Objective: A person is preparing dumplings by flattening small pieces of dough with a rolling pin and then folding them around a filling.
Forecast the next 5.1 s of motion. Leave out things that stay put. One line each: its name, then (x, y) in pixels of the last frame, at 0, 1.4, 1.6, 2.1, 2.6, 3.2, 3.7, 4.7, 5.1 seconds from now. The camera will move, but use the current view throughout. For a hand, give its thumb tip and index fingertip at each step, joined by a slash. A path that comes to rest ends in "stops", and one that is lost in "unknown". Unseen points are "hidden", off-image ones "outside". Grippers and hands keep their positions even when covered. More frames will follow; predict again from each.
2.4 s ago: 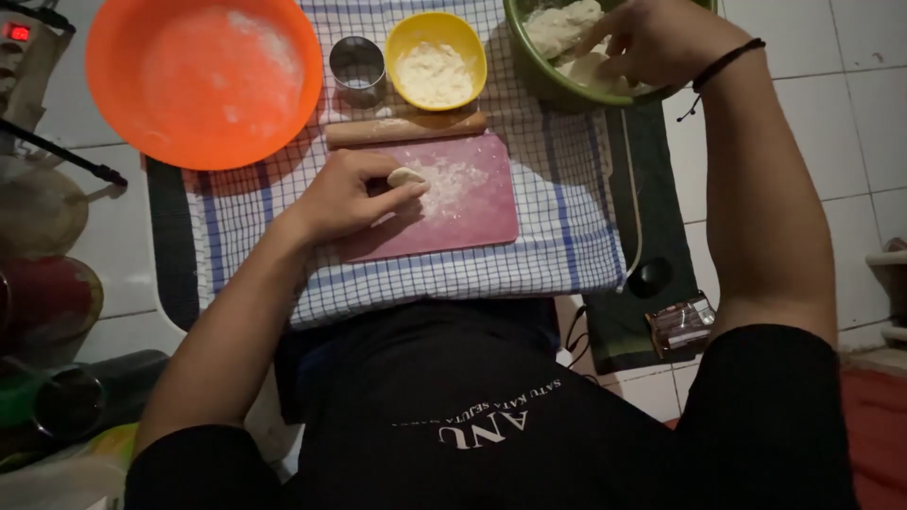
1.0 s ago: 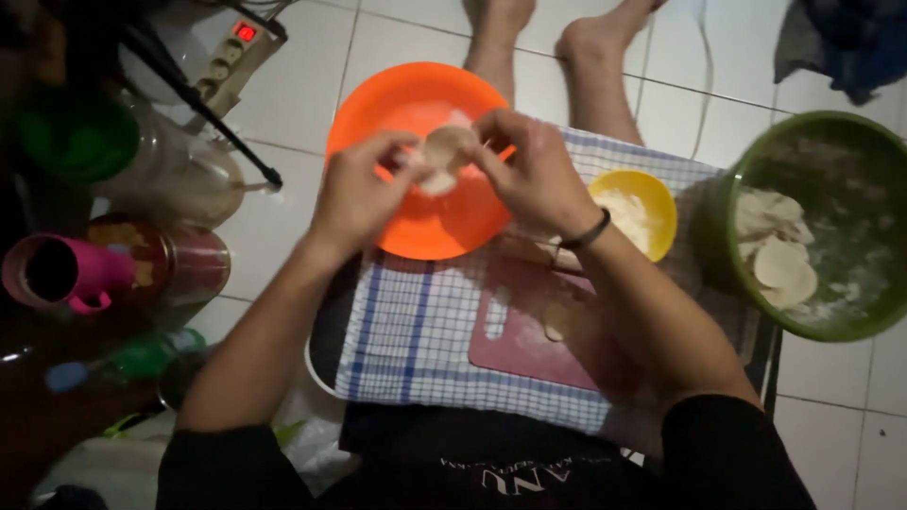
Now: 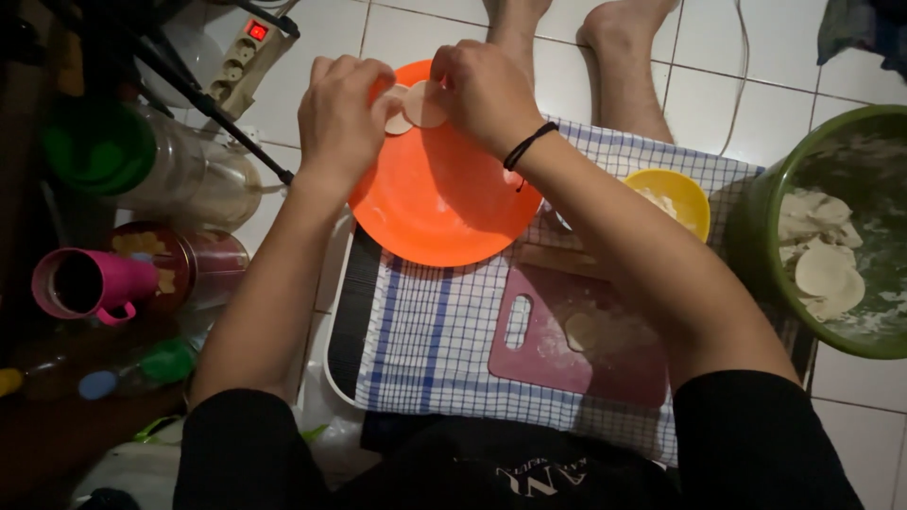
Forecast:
flat round dough wrapper: hidden hidden hidden hidden hidden (855, 231) (561, 116) (408, 118) (411, 108)
flat round dough wrapper: hidden hidden hidden hidden hidden outside (650, 106) (446, 101) (451, 89)
flat round dough wrapper: hidden hidden hidden hidden hidden (890, 226) (644, 102) (477, 90) (476, 87)
left hand: (389, 101)/(388, 85) (757, 216)/(774, 199) (802, 251)/(834, 222) (817, 249)/(817, 248) (816, 241)/(825, 231) (871, 229)/(869, 211) (572, 102)/(568, 98) (397, 92)/(391, 91) (389, 91)/(383, 88)
right hand: (439, 89)/(442, 82) (835, 273)/(827, 226) (828, 309)/(837, 243) (901, 292)/(868, 256) (888, 281)/(874, 240) outside (670, 99)/(678, 93) (503, 69)/(497, 60) (449, 118)/(448, 92)

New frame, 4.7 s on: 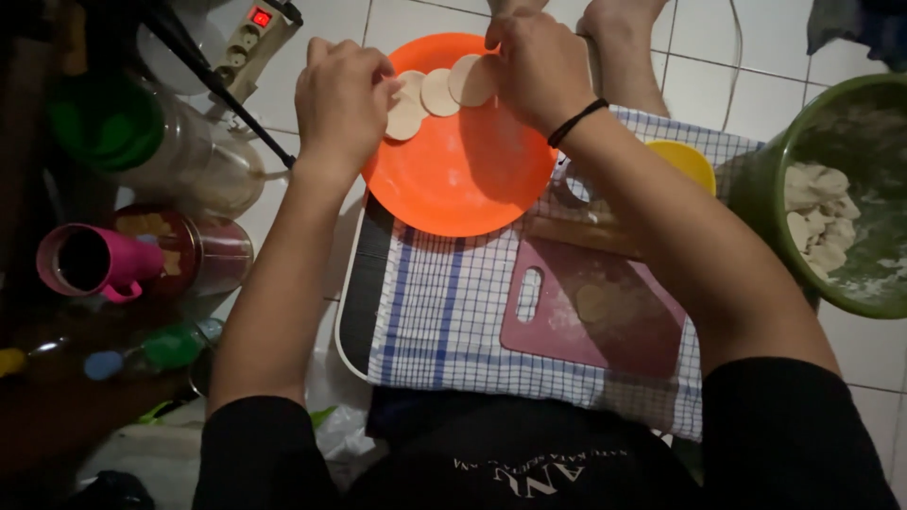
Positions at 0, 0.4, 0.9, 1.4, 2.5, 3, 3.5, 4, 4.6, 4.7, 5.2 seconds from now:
small dough piece: (592, 302) (592, 302) (592, 302) (592, 302) (594, 251) (596, 240) (594, 251) stops
flat round dough wrapper: (401, 109) (405, 99) (407, 94) (428, 94) stops
left hand: (390, 82)/(383, 81) (381, 81)/(375, 78) (372, 90)/(375, 71) (395, 94)/(387, 71) (592, 272)/(590, 257) (601, 250)/(600, 246) (595, 250)/(587, 251) (601, 249)/(578, 269) (601, 235)/(601, 233) (592, 226)/(592, 230) (570, 206)/(555, 240)
right hand: (500, 58)/(494, 49) (444, 110)/(443, 83) (398, 114)/(396, 56) (455, 105)/(448, 48) (586, 271)/(604, 245) (590, 257)/(589, 259) (582, 267)/(590, 277) (587, 269)/(595, 286) (592, 264)/(596, 274) (595, 266)/(601, 276) (594, 269)/(600, 281)

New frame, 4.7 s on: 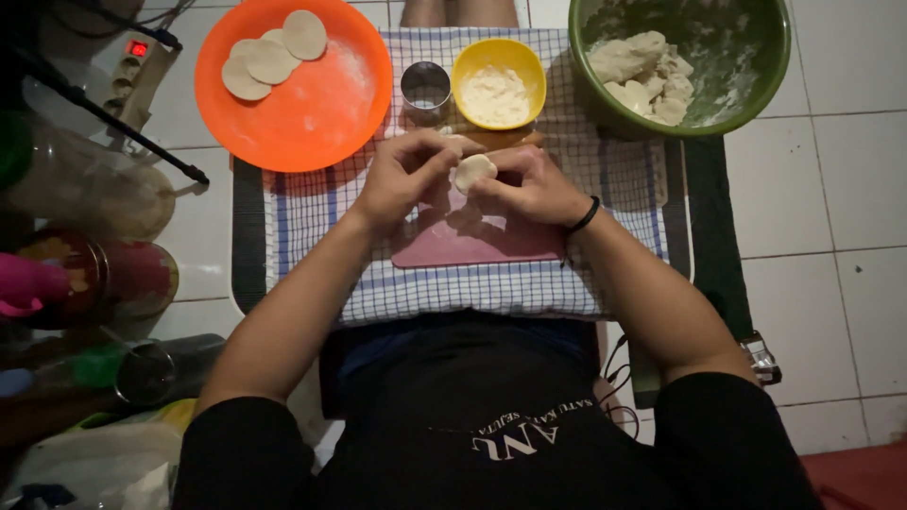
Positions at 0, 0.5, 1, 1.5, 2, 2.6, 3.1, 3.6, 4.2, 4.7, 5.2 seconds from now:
small dough piece: (473, 174) (473, 179) (469, 178) (470, 174) (465, 171) (459, 163) (457, 167) (462, 168) (467, 161) stops
left hand: (456, 148)/(460, 152) (437, 137)/(436, 176) (459, 154)/(458, 155) (483, 170)/(470, 180) (476, 170)/(470, 172) (467, 160)/(468, 161) (470, 171)/(460, 175) (463, 160)/(458, 154) (461, 152)/(465, 133) (465, 150)/(465, 137) (446, 143)/(456, 144)
right hand: (474, 188)/(486, 198) (474, 192)/(487, 204) (469, 189)/(484, 204) (468, 190)/(479, 199) (464, 190)/(479, 198) (461, 189)/(473, 201) (457, 192)/(468, 196) (461, 188)/(474, 195) (463, 183)/(474, 192) (462, 185)/(468, 189) (468, 176)/(460, 173)

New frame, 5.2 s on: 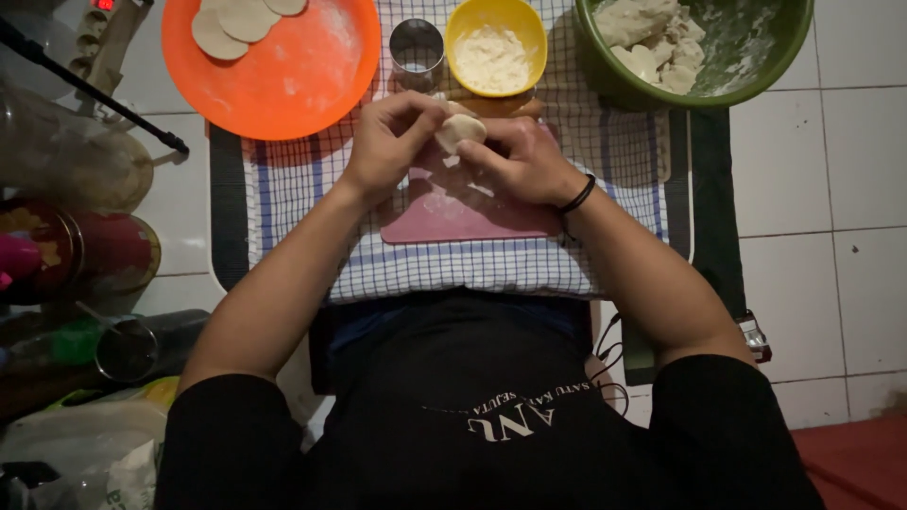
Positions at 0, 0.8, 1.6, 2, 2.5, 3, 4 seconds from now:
small dough piece: (461, 133) (455, 147) (460, 153) (458, 139) (453, 151) (453, 136) (457, 145)
left hand: (441, 115)/(451, 116) (458, 136)/(445, 143) (465, 146)/(461, 135) (469, 141)/(470, 116) (474, 143)/(462, 151) (467, 134)/(460, 138) (463, 133)/(462, 136)
right hand: (464, 151)/(456, 147) (453, 168)/(468, 174) (453, 170)/(474, 180) (462, 155)/(471, 167) (455, 178)/(466, 175) (464, 148)/(466, 159) (456, 173)/(478, 173)

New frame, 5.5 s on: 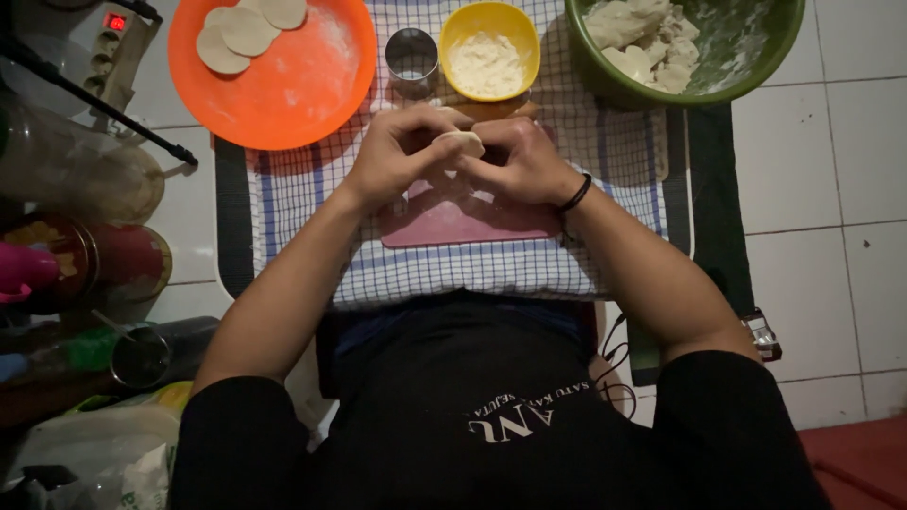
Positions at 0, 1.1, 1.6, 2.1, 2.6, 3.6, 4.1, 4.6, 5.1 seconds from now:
left hand: (463, 143)/(463, 137) (454, 126)/(451, 131) (463, 133)/(461, 142) (460, 145)/(457, 157) (467, 152)/(466, 144) (461, 133)/(458, 126) (463, 138)/(464, 130) (461, 136)/(448, 143) (453, 124)/(451, 147)
right hand: (457, 164)/(478, 172) (454, 167)/(458, 159) (457, 162)/(468, 168) (452, 172)/(469, 178) (460, 168)/(474, 177) (460, 153)/(470, 164) stops

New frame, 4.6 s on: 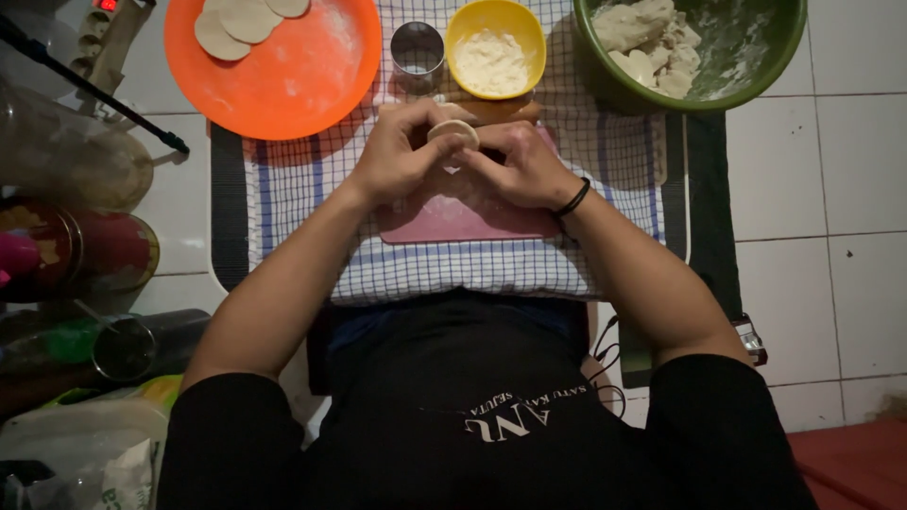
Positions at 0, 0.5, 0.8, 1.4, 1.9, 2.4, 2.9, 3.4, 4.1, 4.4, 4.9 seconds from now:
left hand: (470, 133)/(457, 140) (463, 121)/(459, 144) (451, 124)/(462, 120) (465, 135)/(473, 137) (461, 128)/(472, 126) (457, 131)/(466, 120) (462, 138)/(469, 142) (452, 133)/(464, 117) (450, 129)/(458, 100) (452, 146)/(445, 99) (453, 137)/(462, 122)
right hand: (461, 156)/(474, 171) (458, 149)/(471, 168) (464, 154)/(462, 162) (464, 159)/(457, 162) (462, 159)/(459, 164) (468, 152)/(469, 167) (465, 155)/(469, 172) (479, 154)/(478, 165) (473, 141)/(479, 163) (470, 170)/(470, 165) (461, 170)/(468, 170)

